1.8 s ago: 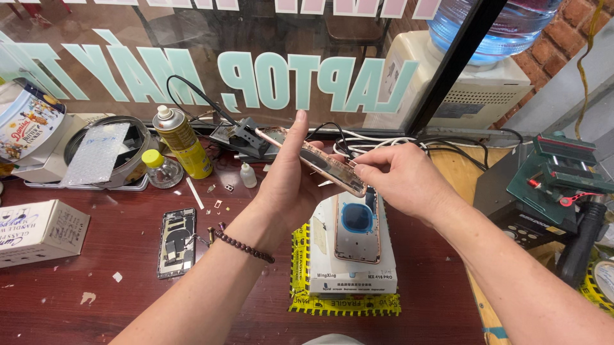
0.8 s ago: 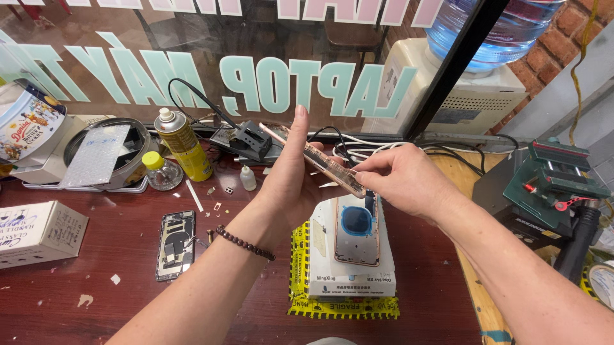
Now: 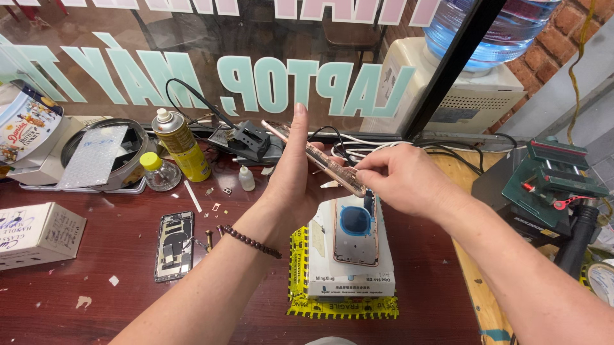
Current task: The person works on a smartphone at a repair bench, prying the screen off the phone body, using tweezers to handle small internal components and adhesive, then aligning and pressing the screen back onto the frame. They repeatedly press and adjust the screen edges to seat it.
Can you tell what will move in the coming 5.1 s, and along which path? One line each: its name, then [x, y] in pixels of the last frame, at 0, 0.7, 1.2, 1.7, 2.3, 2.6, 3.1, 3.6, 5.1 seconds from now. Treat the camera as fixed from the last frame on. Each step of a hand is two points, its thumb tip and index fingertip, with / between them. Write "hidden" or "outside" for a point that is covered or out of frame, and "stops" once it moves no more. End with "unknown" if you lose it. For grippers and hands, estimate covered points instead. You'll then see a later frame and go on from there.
worn rose-gold phone housing with black coil: [315, 158] [319, 165] [253, 181] [93, 241] [109, 247] [116, 251] stops
rose-gold phone housing with blue-ringed coil: [356, 228] [356, 228] [356, 228] [356, 228] [356, 228] [356, 228] [356, 228] [357, 223] [336, 219]
metal tweezers: hidden hidden [348, 150] [231, 170] [272, 164] [346, 160] [401, 190] [389, 180] [361, 196]
left hand: [295, 109]/[330, 146] [305, 114]/[331, 150] [253, 165]/[264, 164] [89, 241]/[96, 236] [115, 243]/[128, 242] [189, 205]/[196, 209] [335, 217]/[330, 219] [339, 227]/[332, 214] [331, 211]/[345, 207]
right hand: [363, 176]/[357, 173] [356, 177]/[357, 177] [332, 161]/[334, 169] [217, 183]/[222, 188] [256, 174]/[258, 178] [330, 169]/[331, 171] [387, 196]/[386, 201] [374, 185]/[375, 189] [355, 203]/[355, 202]

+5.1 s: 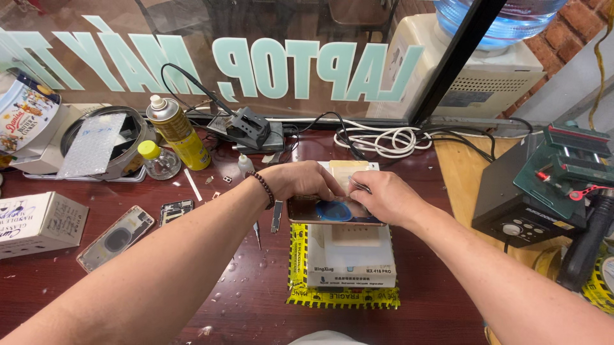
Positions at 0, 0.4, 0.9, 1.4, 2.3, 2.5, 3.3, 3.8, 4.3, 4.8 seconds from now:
rose-gold phone housing with blue-ringed coil: [336, 210] [335, 209] [334, 207] [335, 206] [336, 205] [336, 210] [332, 225] stops
metal tweezers: [361, 186] [357, 186] [356, 184] [359, 183] [365, 180] [372, 173] [387, 161] [381, 165] [391, 160] [383, 162]
left hand: [330, 202]/[344, 198] [329, 199]/[343, 196] [329, 199]/[342, 197] [330, 199]/[342, 199] [331, 198]/[344, 198] [331, 200]/[344, 198] [339, 179]/[339, 171] [351, 166]/[349, 154] [345, 160]/[343, 150] [335, 175]/[342, 165]
right hand: [354, 193]/[355, 192] [351, 193]/[352, 192] [350, 193]/[352, 192] [350, 194]/[352, 197] [352, 191]/[352, 195] [357, 180]/[356, 184] [367, 168]/[368, 172] [361, 170]/[362, 172] [366, 168]/[363, 163] [364, 168]/[364, 171]

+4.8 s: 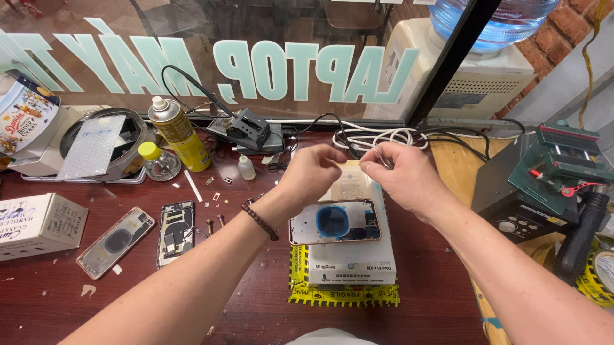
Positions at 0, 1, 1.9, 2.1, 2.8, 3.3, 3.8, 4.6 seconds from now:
rose-gold phone housing with blue-ringed coil: [334, 221] [336, 207] [336, 208] [337, 209] [335, 210] [335, 211] [335, 210] [331, 207]
metal tweezers: [383, 159] [364, 180] [359, 185] [360, 186] [360, 186] [356, 187] [353, 187] [352, 185]
left hand: [336, 172]/[342, 163] [323, 201]/[339, 198] [326, 201]/[344, 195] [326, 201]/[343, 196] [325, 201]/[343, 196] [326, 202]/[342, 196] [327, 203]/[337, 196] [324, 198]/[333, 195]
right hand: [364, 165]/[364, 168] [353, 189]/[353, 189] [350, 195]/[351, 195] stops

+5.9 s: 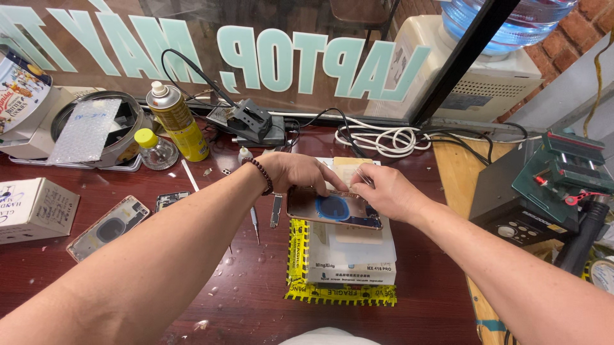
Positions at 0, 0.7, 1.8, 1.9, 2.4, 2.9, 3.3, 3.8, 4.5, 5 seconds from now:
metal tweezers: [366, 179] [356, 182] [357, 182] [357, 182] hidden hidden hidden hidden [385, 165] [364, 183]
right hand: [355, 187]/[355, 185] [354, 186]/[355, 188] [351, 185]/[358, 187] [350, 184]/[358, 187] [353, 188]/[355, 189] [352, 190]/[354, 188] [353, 190]/[357, 190] [352, 190]/[354, 190] [368, 171]/[367, 175] [355, 187]/[355, 185]

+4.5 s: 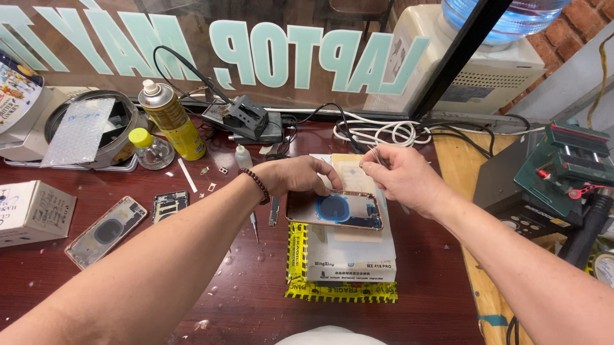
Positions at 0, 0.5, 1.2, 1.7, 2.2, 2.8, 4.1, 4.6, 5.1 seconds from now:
metal tweezers: [383, 162] [361, 180] [360, 180] [368, 179] [360, 180] [357, 179] [369, 172] [364, 175] [361, 178]
left hand: [328, 197]/[338, 192] [322, 194]/[344, 189] [323, 192]/[345, 190] [325, 193]/[345, 189] stops
right hand: [365, 168]/[364, 172] [353, 185]/[352, 182] [351, 185]/[353, 183] [357, 183]/[357, 181] [351, 184]/[352, 182] [352, 184]/[354, 183] [361, 174]/[365, 173] [356, 180]/[359, 177] [353, 180]/[356, 178]

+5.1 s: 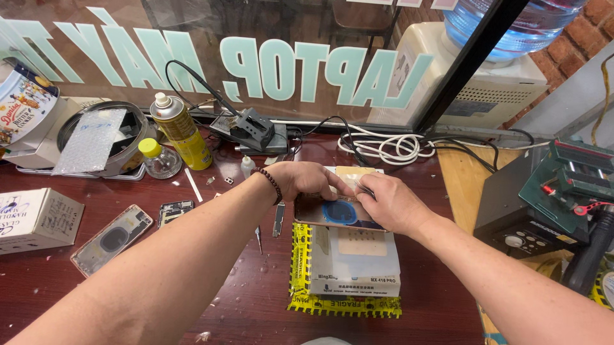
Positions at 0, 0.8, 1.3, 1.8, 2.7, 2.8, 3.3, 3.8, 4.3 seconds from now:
metal tweezers: [366, 191] [362, 192] [364, 192] [366, 190] [364, 191] [364, 190] [361, 189] [361, 189] [387, 169]
right hand: [358, 193]/[362, 191] [359, 196]/[363, 193] [358, 196]/[361, 190] [361, 193]/[362, 191] [360, 195]/[365, 193] [360, 194]/[364, 192] [361, 197]/[364, 193] [360, 194]/[363, 192] [380, 174]/[382, 174]

